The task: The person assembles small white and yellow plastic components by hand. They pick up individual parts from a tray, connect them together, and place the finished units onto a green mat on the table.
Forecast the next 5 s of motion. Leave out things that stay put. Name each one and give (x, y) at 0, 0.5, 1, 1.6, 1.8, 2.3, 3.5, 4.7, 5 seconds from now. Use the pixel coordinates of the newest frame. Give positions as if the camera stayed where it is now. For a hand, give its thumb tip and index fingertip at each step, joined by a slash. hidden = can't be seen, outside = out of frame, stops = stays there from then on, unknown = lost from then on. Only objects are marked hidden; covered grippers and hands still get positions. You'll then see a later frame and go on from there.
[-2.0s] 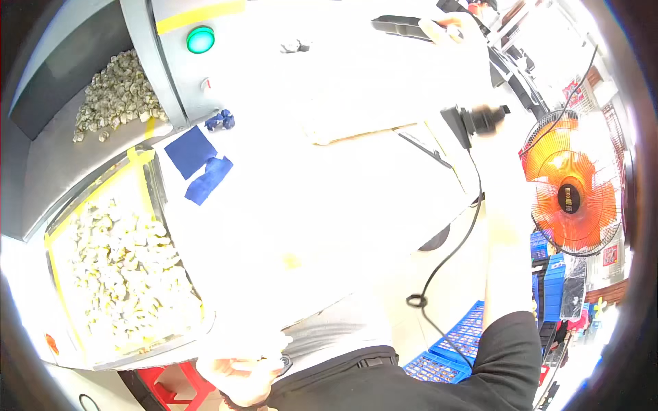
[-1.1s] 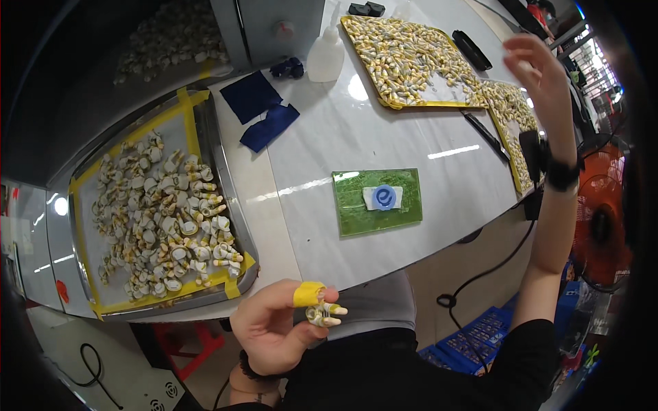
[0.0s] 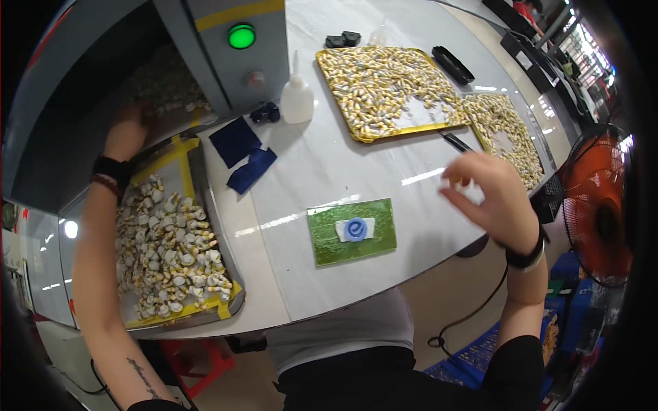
white and yellow figurine body: hidden (290, 382) (309, 352) (299, 348) (299, 352) (318, 355) (317, 373) (277, 375) (278, 375)
small white and yellow figurine leg: hidden (405, 101) (380, 240) (353, 247) (354, 327) (328, 365) (319, 385) (292, 383) (293, 383)
small white and yellow figurine leg: hidden hidden hidden hidden hidden hidden hidden (515, 126) (402, 266)
left hand: (150, 116)/(147, 104) (289, 395)/(304, 376) (287, 336)/(326, 335) (278, 346)/(311, 327) (292, 366)/(311, 330) (296, 365)/(325, 332) (324, 389)/(318, 359) (279, 393)/(277, 355) (283, 393)/(280, 358)
right hand: (449, 192)/(454, 179) (413, 102)/(410, 98) (397, 243)/(398, 236) (376, 248)/(371, 244) (368, 321)/(359, 318) (347, 353)/(338, 358) (340, 377)/(336, 384) (517, 132)/(517, 127) (422, 263)/(405, 258)

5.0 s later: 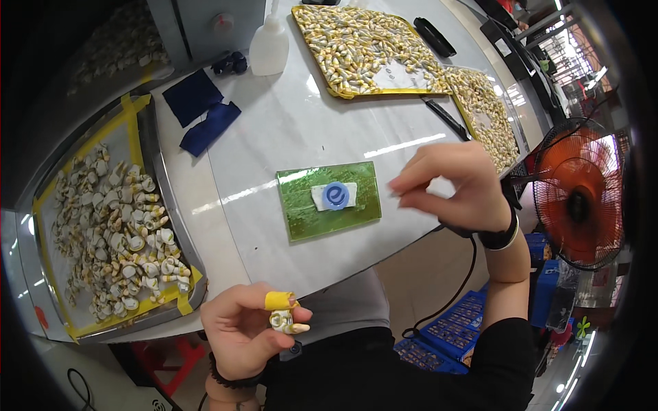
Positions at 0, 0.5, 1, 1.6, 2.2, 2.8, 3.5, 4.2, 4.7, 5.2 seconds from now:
white and yellow figurine body: (282, 321) (284, 323) (270, 330) (303, 352) (313, 362) (297, 355) (302, 355) (66, 88) hidden hidden
small white and yellow figurine leg: (299, 328) (304, 330) (288, 340) (330, 362) (341, 370) (318, 373) (322, 371) hidden hidden hidden
small white and yellow figurine leg: (394, 193) (346, 188) (352, 198) (336, 346) (323, 357) (312, 356) (309, 360) hidden hidden hidden
left hand: (292, 340)/(280, 302) (295, 343)/(285, 304) (279, 354)/(269, 307) (325, 363)/(290, 333) (337, 369)/(309, 350) (325, 357)/(292, 327) (315, 371)/(316, 347) (74, 94)/(77, 67) (84, 77)/(89, 70) outside/(286, 407)
right hand: (411, 192)/(397, 184) (368, 189)/(368, 183) (371, 199)/(371, 195) (353, 334)/(349, 335) (339, 350)/(338, 350) (331, 360)/(327, 351) (325, 375)/(324, 357) (403, 324)/(414, 301) (468, 199)/(482, 186) (411, 61)/(404, 56)

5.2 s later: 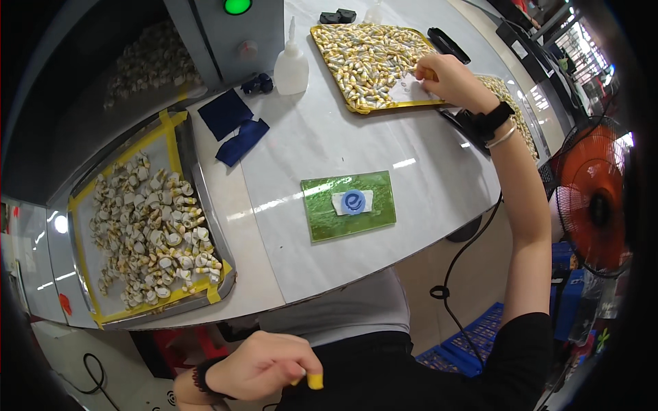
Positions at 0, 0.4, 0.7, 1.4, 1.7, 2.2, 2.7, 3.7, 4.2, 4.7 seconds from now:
white and yellow figurine body: hidden (307, 342) (303, 335) (310, 309) (328, 312) (332, 320) (333, 308) (294, 303) (296, 305) (307, 301)
small white and yellow figurine leg: (413, 71) (410, 106) (367, 204) (362, 213) (327, 299) (335, 305) (343, 310) (308, 309) (311, 311) (324, 308)
left hand: (307, 373)/(314, 378) (301, 352)/(321, 333) (296, 348)/(317, 323) (291, 312)/(320, 297) (301, 298)/(341, 309) (316, 304)/(348, 310) (332, 325)/(335, 297) (301, 319)/(296, 284) (305, 316)/(291, 288) (319, 315)/(305, 286)
right hand: (430, 82)/(423, 77) (417, 102)/(411, 97) (388, 205)/(379, 200) (381, 215)/(376, 210) (348, 284)/(337, 282) (340, 298)/(334, 298) (353, 294)/(344, 293) (507, 123)/(504, 112) (500, 121)/(501, 118) (504, 115)/(505, 114)

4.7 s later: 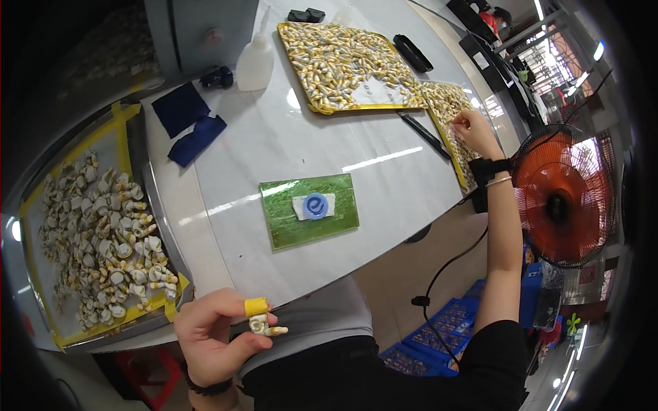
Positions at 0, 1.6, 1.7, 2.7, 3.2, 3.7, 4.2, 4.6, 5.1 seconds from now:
white and yellow figurine body: (259, 325) (303, 333) (302, 334) (308, 335) (309, 331) (133, 317) hidden hidden hidden
small white and yellow figurine leg: (278, 331) (327, 341) (327, 341) (332, 341) (318, 343) (150, 330) hidden hidden hidden
small white and yellow figurine leg: (452, 125) (321, 320) (321, 320) (316, 323) (303, 333) (148, 321) hidden hidden hidden
left hand: (274, 340)/(255, 308) (324, 342)/(291, 317) (325, 342)/(292, 318) (328, 330)/(300, 313) (315, 344)/(312, 315) (137, 323)/(123, 306) (65, 90)/(61, 79) (72, 91)/(66, 74) (88, 261)/(105, 257)
right hand: (456, 123)/(457, 121) (340, 305)/(330, 301) (339, 306)/(331, 302) (335, 315)/(330, 309) (331, 342)/(323, 323) (363, 329)/(349, 304) (382, 291)/(385, 270) (397, 150)/(401, 143) (369, 80)/(367, 75)

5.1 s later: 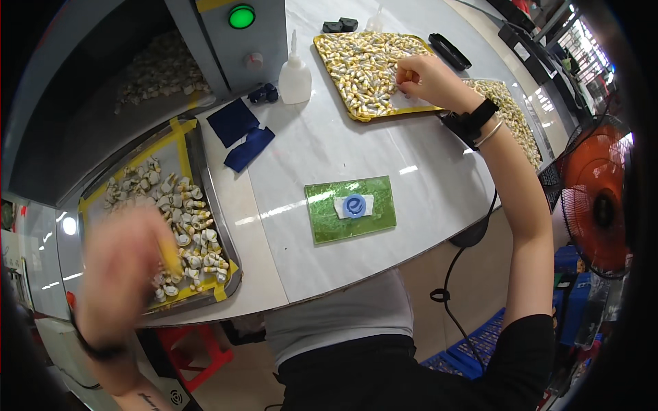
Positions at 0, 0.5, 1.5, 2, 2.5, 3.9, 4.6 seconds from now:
white and yellow figurine body: hidden (317, 321) (315, 310) (326, 316) (328, 309) (297, 301) (297, 304)
small white and yellow figurine leg: hidden (388, 114) (351, 206) (342, 252) (329, 314) (311, 305) (312, 310)
small white and yellow figurine leg: hidden hidden hidden hidden hidden (493, 112) (369, 213)
left hand: (150, 247)/(164, 246) (308, 335)/(339, 310) (288, 315)/(326, 298) (303, 302)/(332, 312) (329, 322)/(327, 292) (306, 312)/(295, 284) (307, 316)/(297, 286)
right hand: (405, 85)/(403, 80) (398, 109)/(391, 109) (377, 211)/(368, 205) (340, 289)/(329, 290) (346, 306)/(332, 299) (496, 117)/(496, 111) (396, 207)/(383, 201)

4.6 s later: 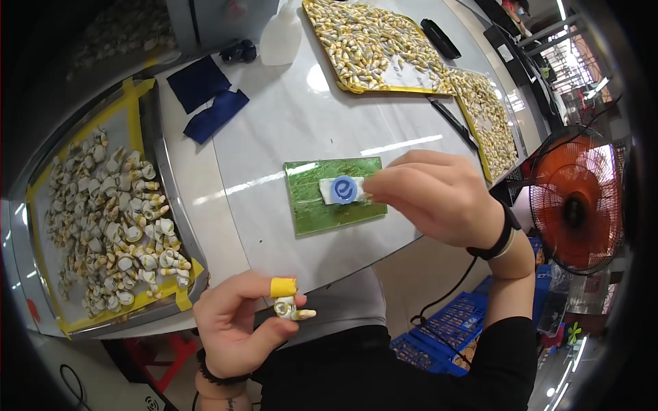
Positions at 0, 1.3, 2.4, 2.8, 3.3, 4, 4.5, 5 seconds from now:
white and yellow figurine body: (286, 307) (324, 325) (341, 337) (336, 333) (328, 335) (105, 268) hidden hidden
small white and yellow figurine leg: (305, 313) (349, 331) (365, 347) (352, 344) (337, 347) hidden hidden hidden
small white and yellow figurine leg: (365, 197) (344, 315) (350, 327) (343, 325) (323, 333) hidden hidden hidden
left hand: (300, 321)/(283, 285) (340, 330)/(311, 309) (352, 340)/(331, 323) (353, 321)/(330, 306) (333, 349)/(323, 314) (95, 282)/(77, 262) (75, 74)/(74, 63) (61, 129)/(85, 111)
right hand: (394, 192)/(384, 185) (356, 312)/(364, 304) (359, 326)/(366, 321) (355, 322)/(356, 316) (349, 344)/(344, 327) (402, 303)/(410, 272) (437, 242)/(449, 233) (421, 72)/(413, 61)

